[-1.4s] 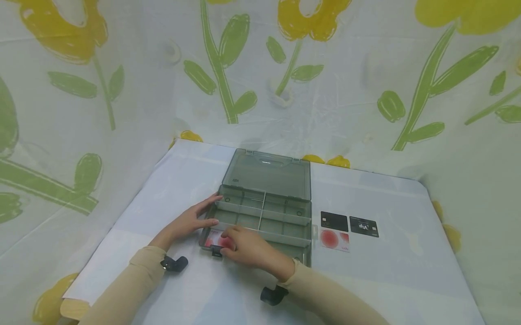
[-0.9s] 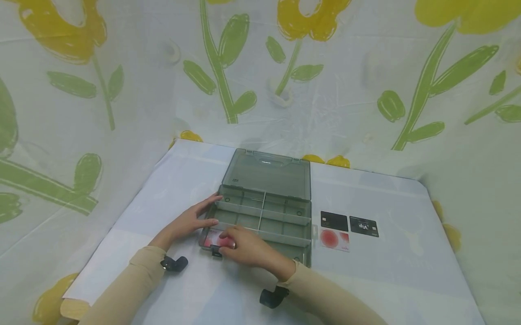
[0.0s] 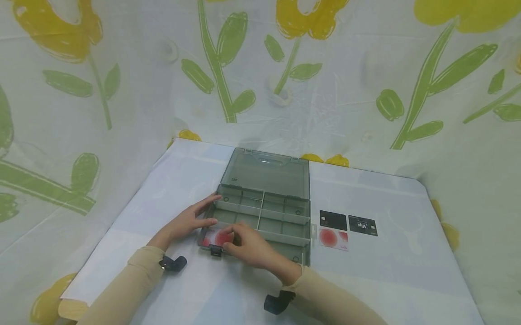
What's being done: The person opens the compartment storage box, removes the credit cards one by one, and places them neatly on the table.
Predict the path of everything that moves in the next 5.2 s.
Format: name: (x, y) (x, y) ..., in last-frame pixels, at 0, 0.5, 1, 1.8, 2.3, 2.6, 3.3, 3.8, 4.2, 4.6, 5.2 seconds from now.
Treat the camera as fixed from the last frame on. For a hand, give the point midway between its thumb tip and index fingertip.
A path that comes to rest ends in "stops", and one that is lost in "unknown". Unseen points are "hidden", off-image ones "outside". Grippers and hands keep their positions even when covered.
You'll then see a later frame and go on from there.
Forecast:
red and white credit card: (217, 237) (216, 236) (215, 235) (218, 236) (219, 236) (223, 236) (233, 234) (251, 230) (270, 229) (287, 229) (327, 231)
right hand: (220, 242) (220, 233) (219, 227) (222, 234) (223, 234) (226, 234) (239, 231) (256, 226) (274, 224) (293, 223) (333, 225)

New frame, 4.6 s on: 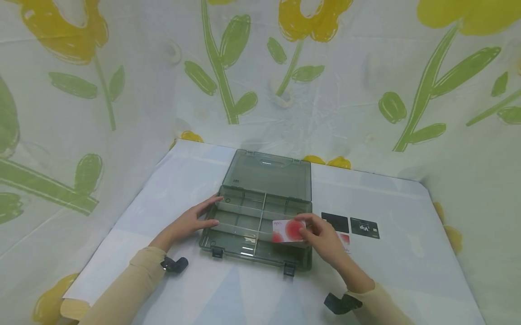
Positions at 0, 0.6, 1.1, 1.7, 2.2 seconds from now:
red and white credit card: (289, 231) (328, 234) (356, 237) (367, 246) hidden
right hand: (294, 225) (335, 228) (363, 232) (375, 241) unknown

